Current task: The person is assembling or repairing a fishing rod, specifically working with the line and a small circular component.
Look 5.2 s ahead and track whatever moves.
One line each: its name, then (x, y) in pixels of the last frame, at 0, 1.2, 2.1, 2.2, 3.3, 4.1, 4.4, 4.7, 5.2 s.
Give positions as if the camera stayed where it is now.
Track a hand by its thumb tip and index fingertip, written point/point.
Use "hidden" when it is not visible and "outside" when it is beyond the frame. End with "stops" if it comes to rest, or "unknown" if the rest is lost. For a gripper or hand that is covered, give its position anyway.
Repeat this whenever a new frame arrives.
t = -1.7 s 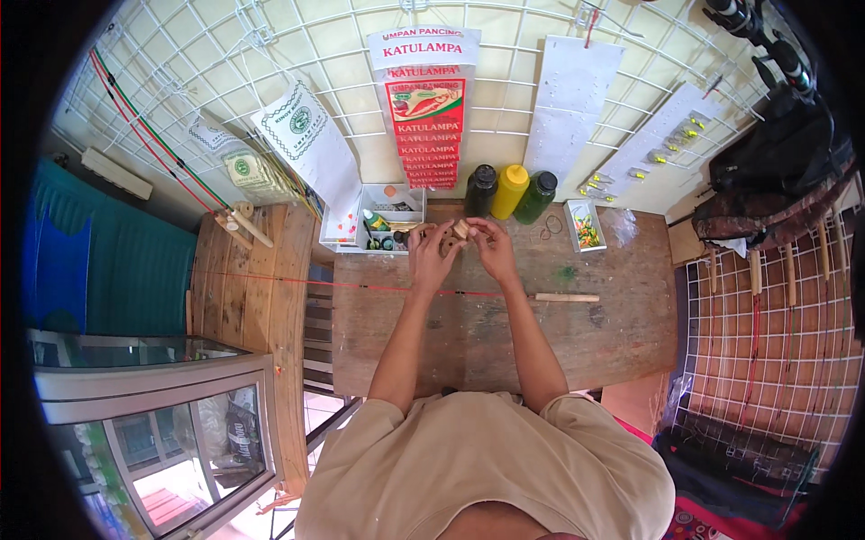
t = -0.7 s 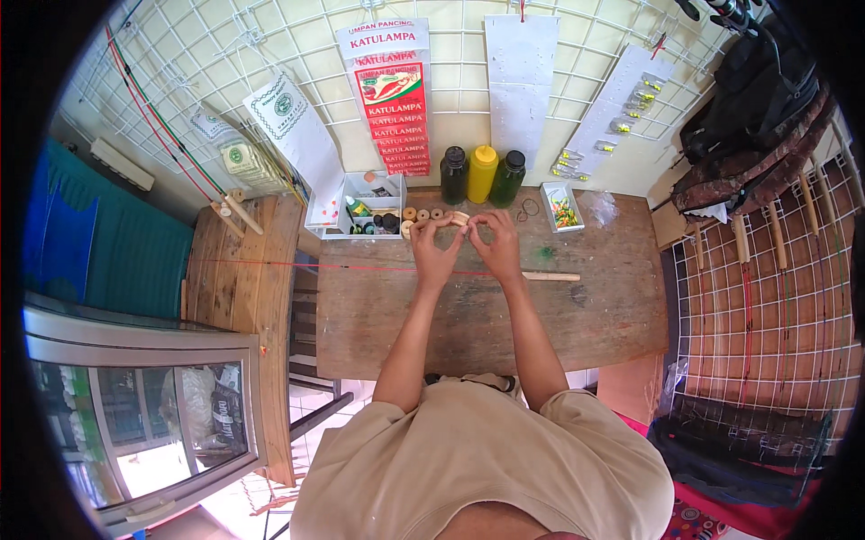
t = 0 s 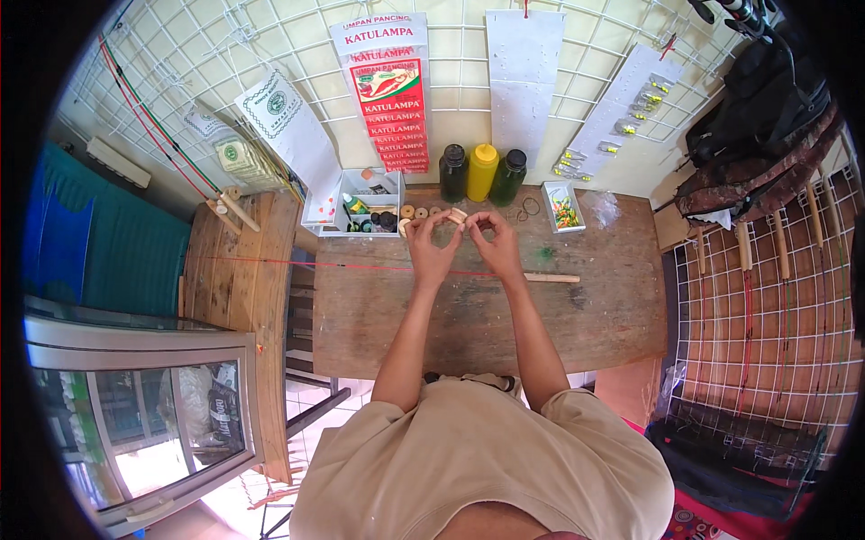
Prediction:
small wooden line spool: (457, 217) (450, 217) (455, 220) (457, 221) (452, 237) (512, 250) (529, 251) (539, 251) (553, 253)
left hand: (460, 230)/(447, 212) (452, 232)/(439, 216) (458, 237)/(446, 218) (458, 237)/(446, 218) (452, 249)/(448, 229) (506, 264)/(504, 236) (518, 262)/(514, 233) (525, 258)/(524, 246) (521, 248)/(519, 242)
right hand: (470, 225)/(471, 221) (468, 224)/(469, 219) (467, 227)/(472, 222) (469, 226)/(474, 222) (519, 229)/(517, 224) (509, 256)/(509, 242) (530, 263)/(531, 240) (535, 264)/(538, 241) (542, 258)/(549, 238)

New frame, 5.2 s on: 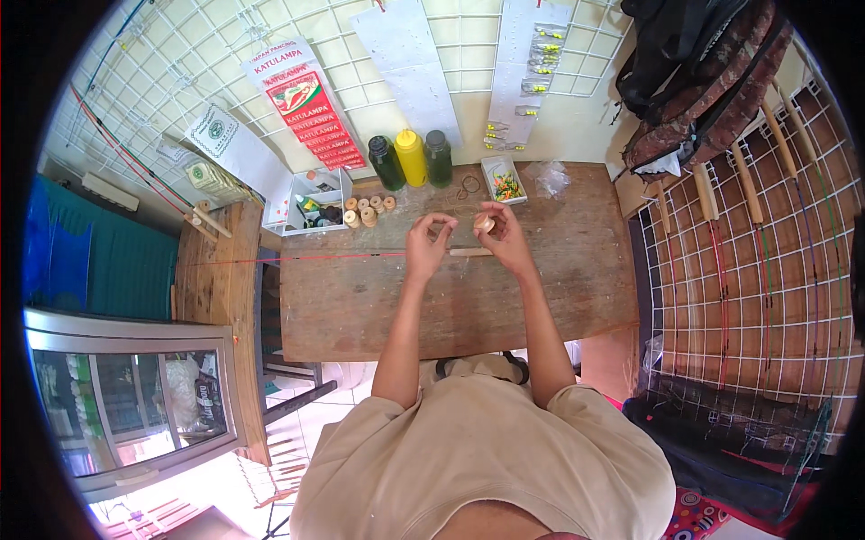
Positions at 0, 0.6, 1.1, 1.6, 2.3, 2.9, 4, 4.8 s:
small wooden line spool: (487, 225) (483, 218) (479, 215) (468, 217) (472, 214) (484, 211) (481, 215) (473, 211)
left hand: (452, 224)/(450, 219) (424, 206)/(420, 205) (414, 209)/(405, 197) (458, 231)/(456, 200) (444, 224)/(444, 217) (391, 223)/(393, 218) (418, 219)/(408, 196) (448, 222)/(449, 213)
right hand: (476, 232)/(480, 211) (473, 223)/(472, 209) (468, 219)/(471, 206) (462, 227)/(461, 208) (468, 226)/(468, 206) (484, 223)/(479, 206) (476, 222)/(483, 211) (470, 221)/(474, 205)

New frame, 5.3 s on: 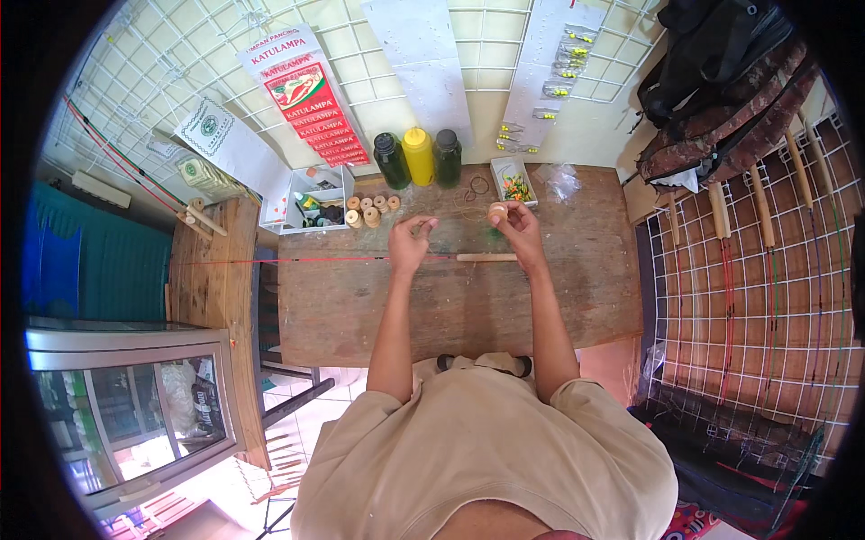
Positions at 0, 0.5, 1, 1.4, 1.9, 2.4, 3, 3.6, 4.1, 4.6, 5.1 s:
small wooden line spool: (497, 213) (504, 211) (490, 217) (490, 216) (489, 218) (482, 231) (488, 228) (494, 223) (473, 233) (435, 219) (437, 217)
left hand: (431, 225)/(432, 221) (412, 233)/(409, 232) (453, 234)/(449, 192) (457, 223)/(458, 219) (462, 238)/(458, 203) (472, 240)/(485, 212) (468, 229)/(470, 210) (443, 205)/(446, 205) (459, 212)/(461, 212) (427, 211)/(426, 210) (395, 226)/(385, 208)
right hand: (493, 218)/(499, 207) (501, 213)/(505, 202) (486, 222)/(491, 207) (484, 226)/(489, 213) (486, 224)/(493, 210) (482, 241)/(482, 225) (486, 238)/(483, 221) (489, 235)/(487, 213) (495, 245)/(491, 218) (507, 225)/(504, 218) (464, 220)/(457, 208)

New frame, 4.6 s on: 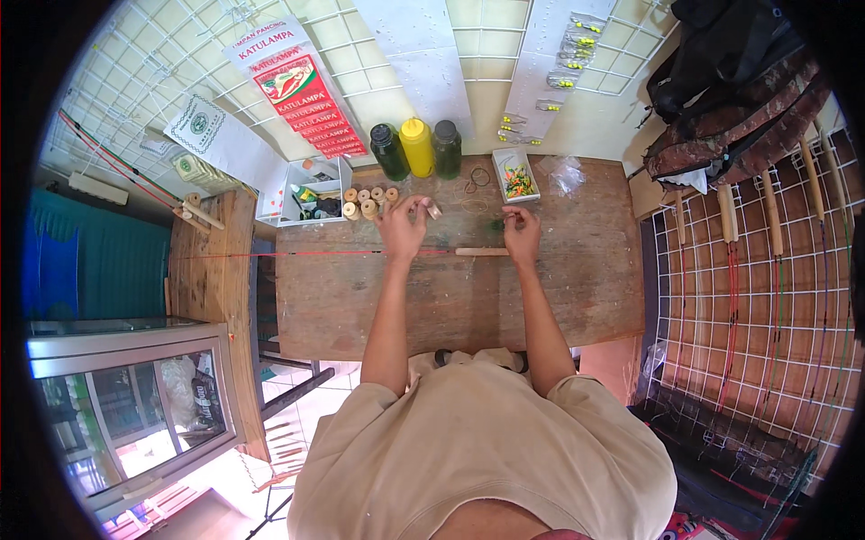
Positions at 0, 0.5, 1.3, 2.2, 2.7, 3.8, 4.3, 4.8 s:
small wooden line spool: (434, 211) (436, 209) (471, 207) (498, 200) (491, 198) (493, 207) (496, 205) (510, 222)
left hand: (426, 203)/(424, 203) (393, 218)/(382, 200) (471, 229)/(462, 219) (484, 217)/(478, 211) (468, 211)/(471, 201) (485, 228)/(478, 184) (471, 209)/(472, 205) (447, 208)/(445, 204)
right hand: (508, 218)/(505, 211) (464, 212)/(456, 200) (471, 209)/(471, 200) (501, 196)/(492, 192) (495, 194)/(487, 192) (484, 215)/(487, 195) (497, 206)/(500, 189) (505, 226)/(504, 210)

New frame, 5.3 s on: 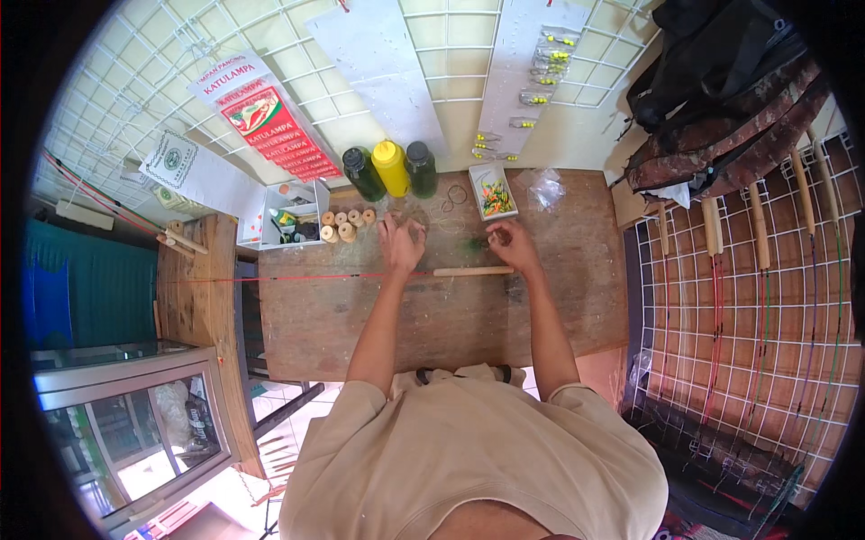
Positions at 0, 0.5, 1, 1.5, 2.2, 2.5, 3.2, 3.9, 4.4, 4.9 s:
left hand: (420, 231)/(415, 229) (430, 243)/(429, 237) (434, 249)/(435, 237) (377, 258)/(375, 247) (368, 247)/(362, 233) (372, 244)/(366, 231) (426, 306)/(427, 290) (416, 313)/(418, 288) (400, 319)/(399, 296) (349, 282)/(348, 269)
right hand: (492, 239)/(492, 229) (501, 236)/(506, 230) (502, 243)/(503, 232) (453, 243)/(450, 232) (417, 238)/(425, 239) (420, 219)/(420, 217) (438, 209)/(440, 206) (475, 243)/(470, 238) (423, 250)/(420, 245) (386, 269)/(386, 264)

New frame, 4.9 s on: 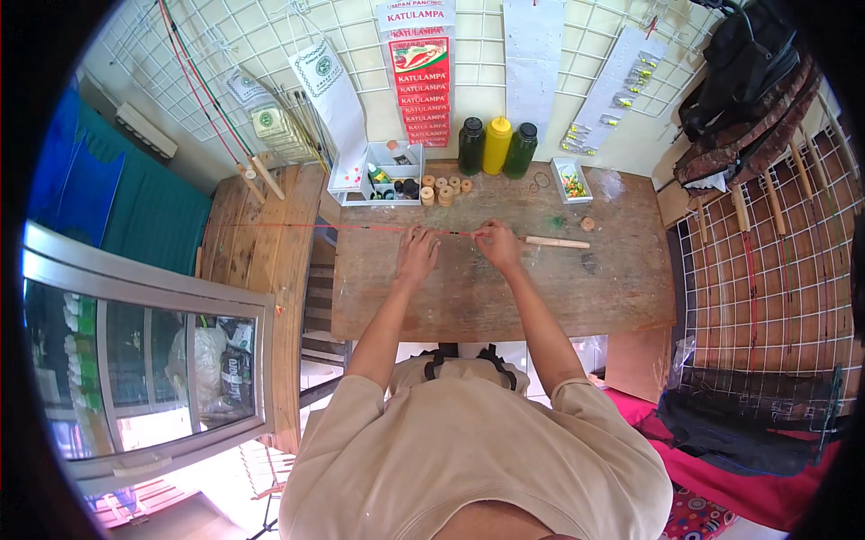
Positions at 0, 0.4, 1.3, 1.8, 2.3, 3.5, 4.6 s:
red fishing rod with wooden handle: (406, 229) (410, 229) (405, 232) (405, 221) (407, 203) (408, 200) (413, 193)
left hand: (438, 245)/(439, 233) (446, 240)/(444, 229) (448, 240)/(451, 236) (453, 231)/(455, 227) (457, 216)/(453, 213) (446, 208)/(442, 204) (447, 209)/(443, 201)
right hand: (476, 237)/(476, 233) (473, 240)/(469, 236) (468, 241)/(466, 236) (470, 233)/(468, 228) (475, 224)/(473, 219) (461, 216)/(458, 205) (461, 210)/(460, 205)

